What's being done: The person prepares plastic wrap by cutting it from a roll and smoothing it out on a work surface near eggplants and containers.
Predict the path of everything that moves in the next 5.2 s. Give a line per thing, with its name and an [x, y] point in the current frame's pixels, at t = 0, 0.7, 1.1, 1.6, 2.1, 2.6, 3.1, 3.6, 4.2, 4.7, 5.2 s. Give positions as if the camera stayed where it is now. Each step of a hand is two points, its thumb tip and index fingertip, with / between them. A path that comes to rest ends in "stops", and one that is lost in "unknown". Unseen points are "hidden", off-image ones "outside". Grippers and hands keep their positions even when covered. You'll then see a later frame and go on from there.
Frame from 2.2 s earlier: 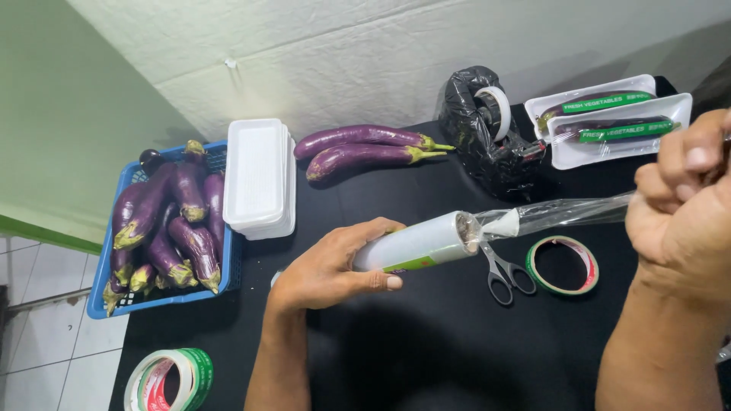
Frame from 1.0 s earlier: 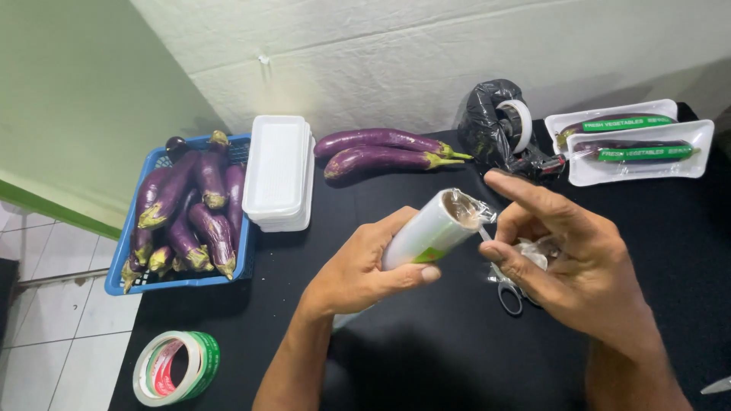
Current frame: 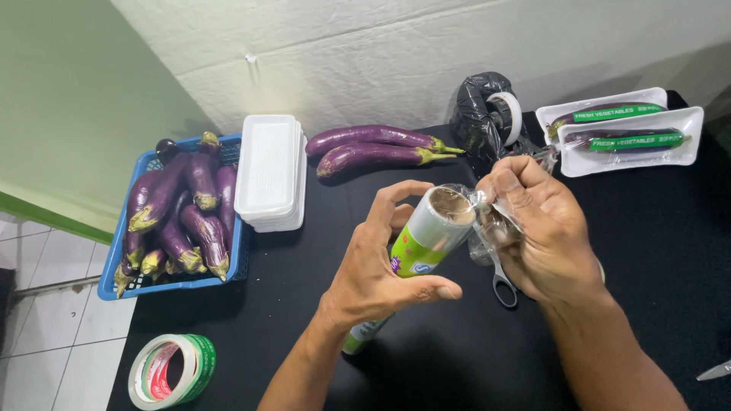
roll of plastic cling wrap: [409, 260] [404, 257] [378, 249] [321, 239] [295, 264] [320, 254] [342, 264] [371, 232] [372, 247] [346, 232] [355, 221]
clear plastic packaging with green and white label: [440, 245] [423, 259] [401, 261] [380, 265] [392, 264] [437, 287] [396, 333] [390, 316] [405, 328] [418, 303] [430, 263]
left hand: [462, 291]/[430, 192] [434, 263]/[423, 210] [426, 241]/[388, 205] [350, 225]/[321, 189] [245, 208]/[271, 166] [185, 189]/[237, 153] [260, 198]/[301, 151] [356, 192]/[359, 186] [340, 179]/[350, 179] [286, 171]/[304, 176] [283, 178]/[286, 179]
right hand: [500, 171]/[495, 183] [462, 207]/[447, 221] [428, 234]/[426, 245] [392, 248]/[386, 272] [405, 276]/[402, 297] [480, 339]/[473, 352] [390, 314]/[388, 288] [398, 286]/[404, 303] [412, 335]/[431, 361] [476, 328]/[480, 315] [423, 310]/[425, 308]

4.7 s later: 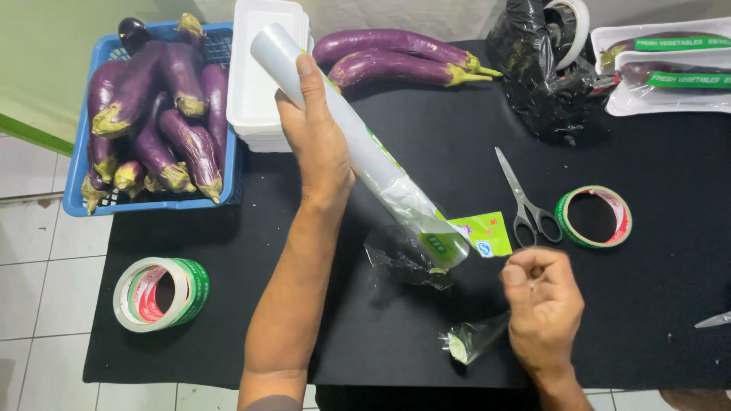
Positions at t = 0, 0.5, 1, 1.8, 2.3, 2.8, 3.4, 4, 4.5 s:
roll of plastic cling wrap: [365, 154] [376, 141] [378, 159] [390, 169] [408, 198] [304, 143] [436, 203] [434, 196] [490, 239]
clear plastic packaging with green and white label: [434, 240] [455, 198] [477, 254] [482, 301] hidden hidden [466, 282] [514, 278] [546, 241]
left hand: [300, 64]/[317, 78] [296, 73]/[292, 81] [302, 68]/[321, 84] [341, 65]/[349, 83] [358, 71]/[361, 82] [230, 38]/[264, 37] [408, 110]/[417, 95] [402, 96]/[426, 91] [524, 204]/[511, 140]
right hand: [496, 269]/[501, 256] [440, 247]/[442, 246] [536, 328]/[530, 326] outside/[624, 396] unknown

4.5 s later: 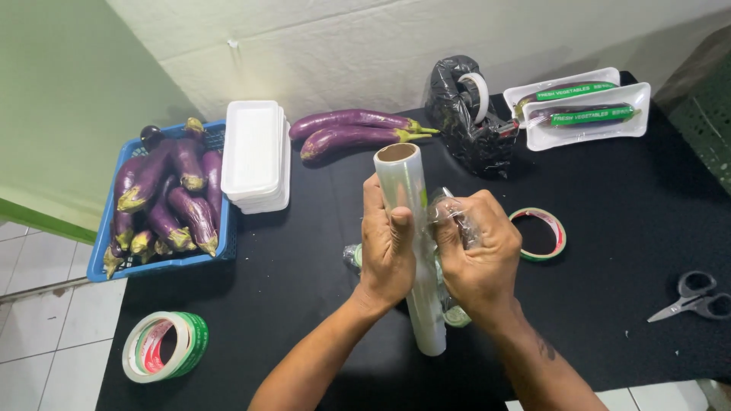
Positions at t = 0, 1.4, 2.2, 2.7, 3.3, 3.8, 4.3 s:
roll of plastic cling wrap: [416, 251] [335, 229] [364, 267] stops
clear plastic packaging with green and white label: [452, 245] [538, 317] [436, 175] [338, 192] [361, 210] [471, 171] [320, 189]
left hand: [405, 212]/[414, 176] [309, 146]/[302, 138] [319, 166]/[374, 117] [294, 145]/[319, 128] [337, 189]/[339, 154] [367, 184]/[437, 168] [294, 160]/[313, 142]
right hand: [436, 208]/[435, 210] [625, 241]/[610, 231] [555, 104]/[563, 81] [345, 185]/[336, 156] [366, 170]/[362, 129] [477, 143]/[471, 139] [347, 213]/[313, 172]

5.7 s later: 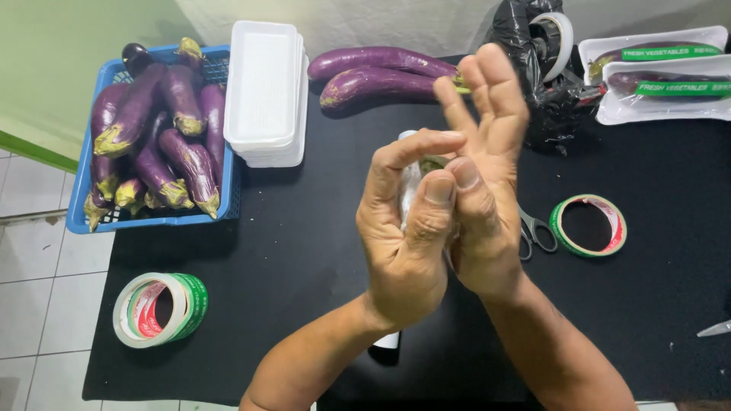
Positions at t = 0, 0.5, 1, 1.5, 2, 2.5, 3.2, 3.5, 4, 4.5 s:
roll of plastic cling wrap: [402, 223] [402, 223] [400, 233] [398, 183] [436, 182] [427, 167] [453, 154] [451, 171] [472, 162] [387, 127]
clear plastic packaging with green and white label: [432, 177] [473, 193] [663, 386] hidden hidden hidden hidden hidden hidden hidden
left hand: [435, 182]/[453, 147] [476, 238]/[453, 82] [415, 154]/[375, 161] [407, 138]/[399, 122] [428, 166]/[426, 125] [403, 140]/[398, 118] [431, 148]/[413, 69] [445, 142]/[391, 85] [459, 173]/[427, 79] [432, 146]/[425, 100]
right hand: [461, 156]/[501, 51] [494, 158]/[435, 157] [631, 400]/[620, 389] outside/[589, 381] [400, 203]/[434, 138] [435, 139]/[417, 116] [429, 156]/[463, 98] [438, 193]/[447, 104] [461, 200]/[470, 97] [502, 183]/[537, 72]

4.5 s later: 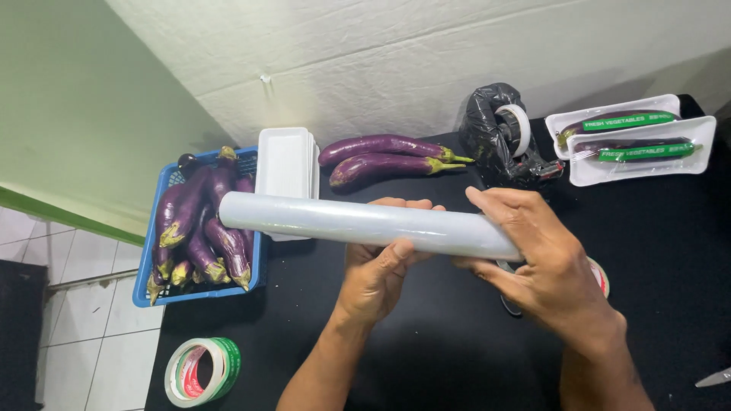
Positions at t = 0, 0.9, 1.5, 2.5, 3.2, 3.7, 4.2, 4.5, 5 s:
roll of plastic cling wrap: [377, 225] [317, 247] [310, 249] [299, 248] [301, 221] [287, 215] [315, 231] [386, 225] [439, 295]
left hand: [409, 242]/[403, 205] [385, 244]/[357, 210] [383, 244]/[356, 211] [378, 239]/[352, 208] [345, 234]/[342, 204] [334, 236]/[338, 203] [354, 237]/[345, 205] [400, 236]/[417, 213] [473, 307]/[479, 236]
right hand: [464, 266]/[472, 194] [461, 228]/[472, 217] [462, 230]/[485, 202] [452, 228]/[464, 210] [452, 265]/[465, 227] [450, 275]/[456, 242] [457, 244]/[479, 207] [502, 237]/[504, 225] [512, 265]/[492, 269]

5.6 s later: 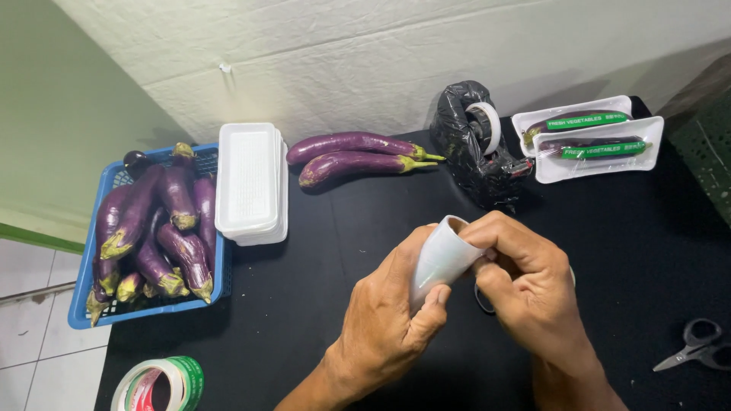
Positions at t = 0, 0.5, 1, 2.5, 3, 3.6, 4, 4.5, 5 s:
roll of plastic cling wrap: [425, 285] [416, 275] [417, 295] [394, 320] [401, 325] [393, 332] [391, 340] [398, 357] [400, 363]
left hand: [443, 288]/[439, 229] [441, 280]/[425, 218] [445, 309]/[443, 245] [447, 323]/[447, 311] [449, 313]/[448, 315] [427, 339]/[424, 333] [413, 351]/[410, 338] [424, 338]/[415, 338] [433, 346]/[420, 338]
right hand: [471, 253]/[458, 263] [463, 256]/[455, 204] [474, 262]/[473, 245] [496, 321]/[500, 329] [485, 326]/[484, 302] [462, 340]/[470, 341] [462, 339]/[469, 341] [443, 336]/[458, 334] [451, 341]/[471, 343]

